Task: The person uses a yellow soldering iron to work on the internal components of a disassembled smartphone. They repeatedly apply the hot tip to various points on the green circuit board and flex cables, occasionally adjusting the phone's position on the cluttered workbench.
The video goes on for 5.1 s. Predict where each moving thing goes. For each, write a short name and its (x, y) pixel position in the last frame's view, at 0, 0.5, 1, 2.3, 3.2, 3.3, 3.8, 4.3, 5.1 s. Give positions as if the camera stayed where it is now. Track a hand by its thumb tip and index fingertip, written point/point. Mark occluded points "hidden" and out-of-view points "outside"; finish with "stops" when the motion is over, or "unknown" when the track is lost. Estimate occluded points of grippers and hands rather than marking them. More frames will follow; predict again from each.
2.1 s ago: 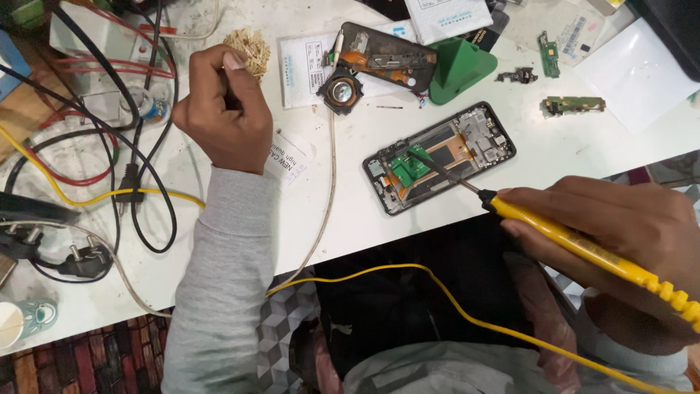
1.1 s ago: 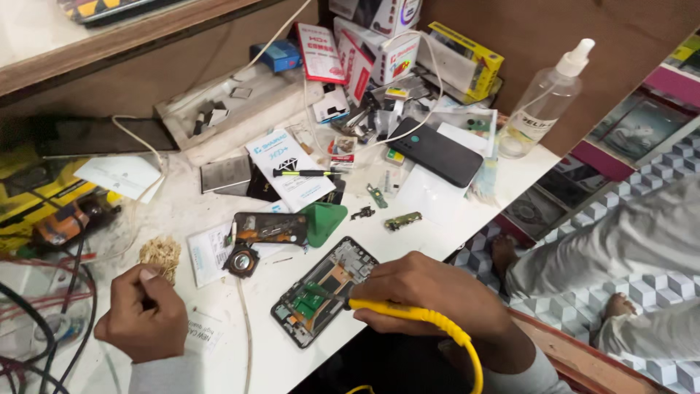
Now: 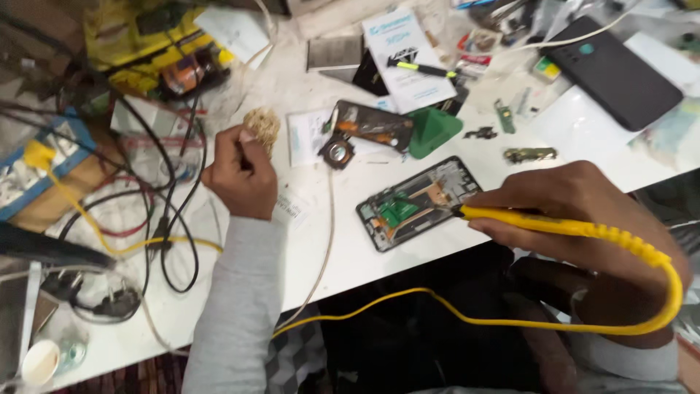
yellow soldering iron: (536, 223) (540, 237) (524, 235) (523, 240) (520, 232) (520, 232) (517, 235) (507, 218) (499, 232)
right hand: (492, 238)/(471, 205) (499, 240)/(490, 216) (486, 241)/(477, 215) (485, 244)/(480, 218) (486, 229)/(480, 206) (486, 228)/(481, 207) (484, 233)/(477, 212) (462, 233)/(449, 202) (456, 244)/(446, 216)

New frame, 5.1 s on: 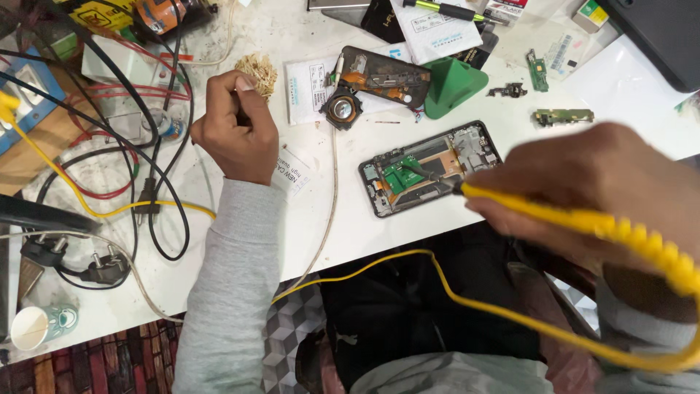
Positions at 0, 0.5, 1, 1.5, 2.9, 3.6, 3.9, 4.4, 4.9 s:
yellow soldering iron: (530, 208) (532, 242) (557, 240) (580, 236) (563, 212) (540, 187) (539, 201) (553, 239) (546, 174)
left hand: (242, 77)/(248, 84) (240, 77)/(246, 83) (240, 76)/(246, 82) (226, 74)/(235, 80) (215, 74)/(227, 79) (219, 74)/(229, 79) (222, 73)/(232, 79) stops
right hand: (480, 220)/(468, 187) (496, 247)/(478, 205) (522, 246)/(508, 205) (547, 248)/(533, 200) (511, 222)/(506, 190) (487, 212)/(468, 174) (491, 218)/(481, 186) (508, 239)/(492, 204) (487, 195)/(483, 161)

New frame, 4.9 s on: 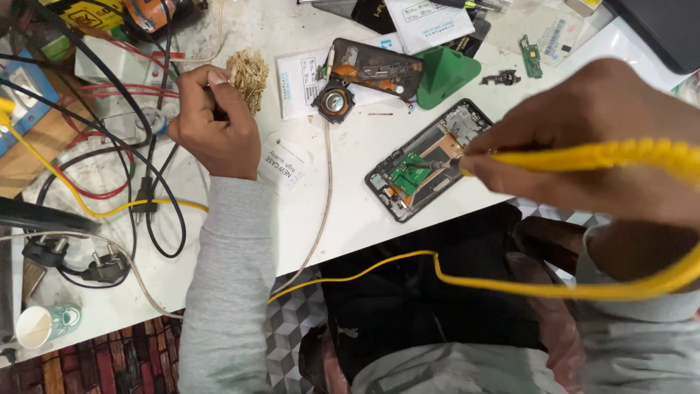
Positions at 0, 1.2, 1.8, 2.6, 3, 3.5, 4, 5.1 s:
yellow soldering iron: (536, 161) (589, 201) (574, 211) (556, 213) (539, 200) (552, 192) (526, 182) (557, 190)
disassembled smartphone with green circuit board: (433, 160) (433, 160) (433, 160) (447, 137) (449, 127) stops
left hand: (214, 73)/(223, 78) (202, 74)/(210, 76) (425, 218)/(365, 161) (400, 184)/(364, 124) (388, 259)/(395, 259) (428, 272)/(431, 273) (440, 270)/(440, 269) (414, 315)/(420, 293)
right hand: (477, 184)/(473, 151) (601, 196)/(590, 183) (597, 219)/(572, 196) (571, 219)/(562, 200) (550, 203)/(548, 181) (560, 195)/(560, 171) (529, 183)/(521, 161) (560, 190)/(548, 160)

